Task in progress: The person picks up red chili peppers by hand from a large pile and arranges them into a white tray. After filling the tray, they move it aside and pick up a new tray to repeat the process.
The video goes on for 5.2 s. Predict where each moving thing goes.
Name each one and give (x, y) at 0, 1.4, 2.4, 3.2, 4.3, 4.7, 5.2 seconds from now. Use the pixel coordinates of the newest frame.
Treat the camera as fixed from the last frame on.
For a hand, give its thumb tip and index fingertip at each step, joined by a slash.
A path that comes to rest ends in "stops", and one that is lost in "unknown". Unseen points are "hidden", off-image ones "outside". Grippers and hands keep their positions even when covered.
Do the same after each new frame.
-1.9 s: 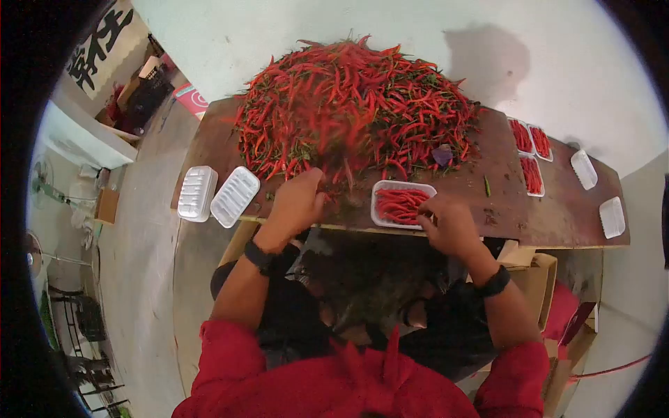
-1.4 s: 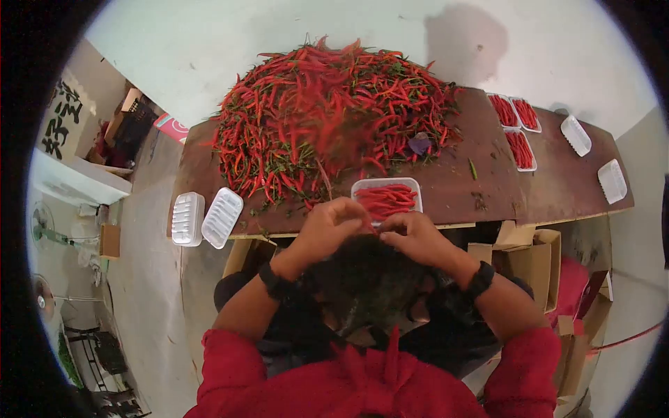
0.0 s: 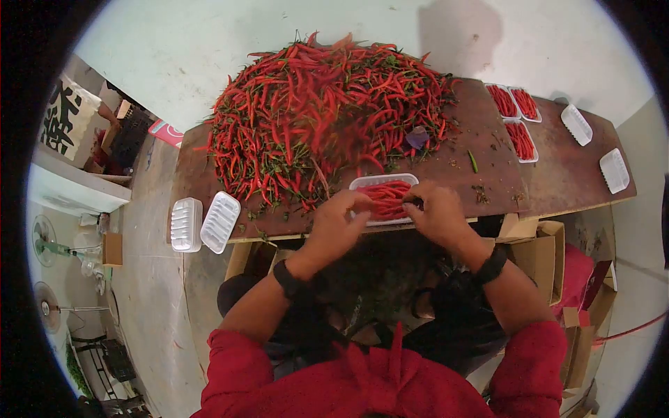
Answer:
red chili pepper: hidden hidden hidden hidden (359, 240) (363, 243) (375, 245)
left hand: (367, 214)/(366, 202) (365, 207)/(369, 194) (305, 197)/(305, 189) (298, 196)/(302, 186) (349, 228)/(349, 226) (353, 234)/(353, 224) (340, 252)/(343, 244)
right hand: (408, 207)/(409, 199) (404, 202)/(408, 196) (424, 195)/(424, 189) (411, 202)/(411, 196) (366, 250)/(361, 242) (370, 252)/(373, 251) (385, 254)/(386, 245)

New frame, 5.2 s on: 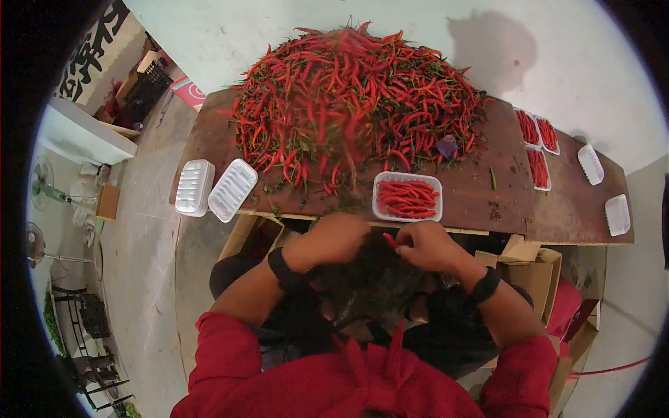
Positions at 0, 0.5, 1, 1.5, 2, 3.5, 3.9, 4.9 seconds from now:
red chili pepper: (391, 240) (390, 241) (406, 194) hidden hidden hidden hidden hidden
left hand: (354, 242)/(358, 234) (382, 247)/(385, 234) (382, 199)/(383, 192) (390, 185)/(388, 179) (391, 180)/(391, 174) (392, 178)/(394, 173) (397, 159)/(403, 152) (342, 164)/(341, 157)
right hand: (401, 251)/(401, 242) (397, 245)/(399, 241) (427, 200)/(427, 194) (434, 196)/(435, 189) (433, 194)/(433, 188) (420, 200)/(418, 184) (430, 188)/(431, 173) (400, 196)/(399, 186)

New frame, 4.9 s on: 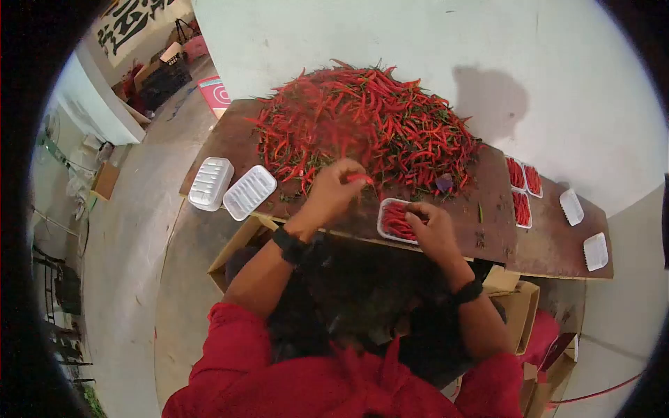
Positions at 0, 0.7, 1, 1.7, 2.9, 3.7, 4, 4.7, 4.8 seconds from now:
red chili pepper: (360, 178) (373, 222) (377, 217) (394, 234) (412, 207) hidden hidden hidden hidden
left hand: (362, 184)/(361, 178) (378, 225)/(375, 219) (384, 223)/(383, 220) (402, 241)/(405, 234) (395, 209)/(398, 201) (396, 216)/(402, 207) stops
right hand: (407, 216)/(405, 208) (386, 238)/(386, 234) (387, 265)/(387, 262) (410, 242)/(404, 239) (428, 217)/(428, 209) stops

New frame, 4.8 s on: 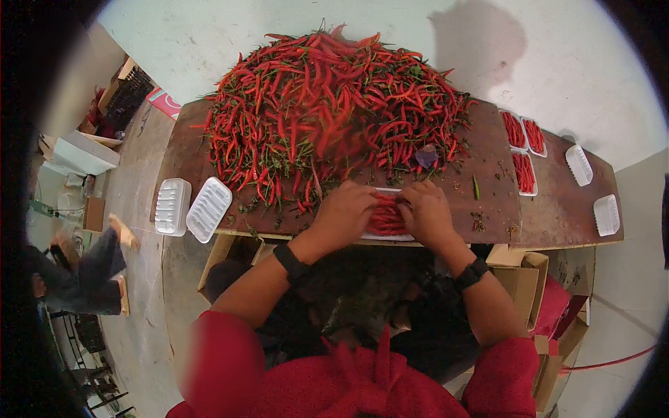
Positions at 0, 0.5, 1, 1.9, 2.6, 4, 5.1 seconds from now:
red chili pepper: hidden hidden hidden (286, 190) (349, 244) (369, 231) (388, 227)
left hand: (368, 211)/(374, 202) (353, 193)/(355, 185) (298, 202)/(306, 193) (281, 197)/(282, 188) (340, 253)/(338, 247) (367, 257)/(370, 246) (370, 231)/(370, 224)
right hand: (402, 207)/(402, 199) (405, 201)/(405, 194) (390, 212)/(390, 204) (353, 242)/(354, 234) (354, 255)/(351, 246) (381, 255)/(371, 220) (405, 239)/(401, 217)

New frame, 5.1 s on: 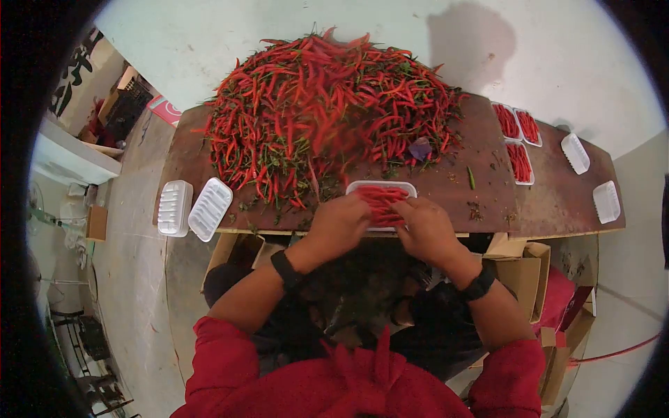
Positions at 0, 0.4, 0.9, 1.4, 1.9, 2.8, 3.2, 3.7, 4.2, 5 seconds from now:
white plastic tray of red chilies: (382, 204) (382, 204) (382, 204) (382, 204) (382, 204) (382, 204) (385, 203) (389, 202) (393, 201) (550, 171)
left hand: (367, 222)/(366, 215) (364, 224)/(366, 217) (364, 224)/(366, 220) (364, 226)/(368, 216) (361, 226)/(367, 217) (366, 228)/(374, 210) (393, 219)/(389, 178) (391, 222)/(393, 185) (388, 218)/(386, 175) (396, 232)/(403, 198)
right hand: (402, 228)/(396, 207) (399, 229)/(395, 208) (396, 234)/(387, 219) (393, 229)/(386, 220) (391, 231)/(382, 222) (387, 234)/(385, 181) (391, 227)/(399, 172) (390, 229)/(391, 173) (391, 232)/(399, 170) (537, 181)/(560, 178)

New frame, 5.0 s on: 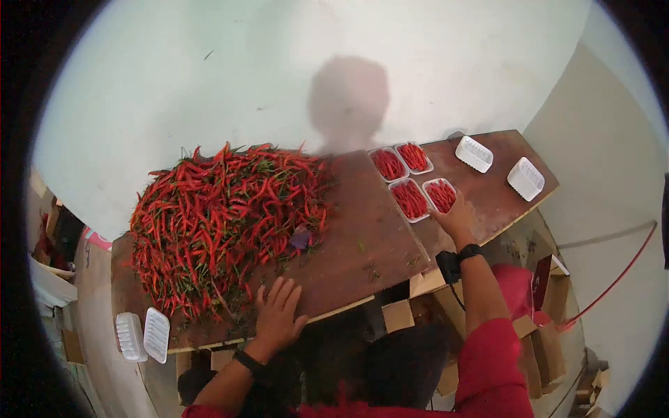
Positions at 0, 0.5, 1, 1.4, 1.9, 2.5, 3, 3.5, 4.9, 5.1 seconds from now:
white plastic tray of red chilies: (441, 195) (433, 186) (431, 183) (432, 186) stops
thin brown twig: (223, 300) (223, 300) (223, 300) (223, 300) (223, 300) (223, 300) (223, 300) (223, 300) (209, 263) (205, 254)
left hand: (304, 319)/(297, 289) (305, 319)/(299, 290) (306, 318)/(299, 289) (305, 319)/(299, 289) (307, 317)/(301, 287) (296, 317)/(291, 295) (200, 320)/(196, 313) (230, 300)/(225, 296) (249, 329)/(244, 306) (245, 318)/(239, 296)
right hand: (431, 211)/(456, 194) (424, 199)/(449, 188) (422, 195)/(447, 186) (430, 193)/(448, 190) (434, 192)/(443, 196) (342, 300)/(333, 267) (238, 361)/(233, 338) (268, 312)/(263, 295) (219, 260)/(216, 262) (216, 247)/(211, 250)

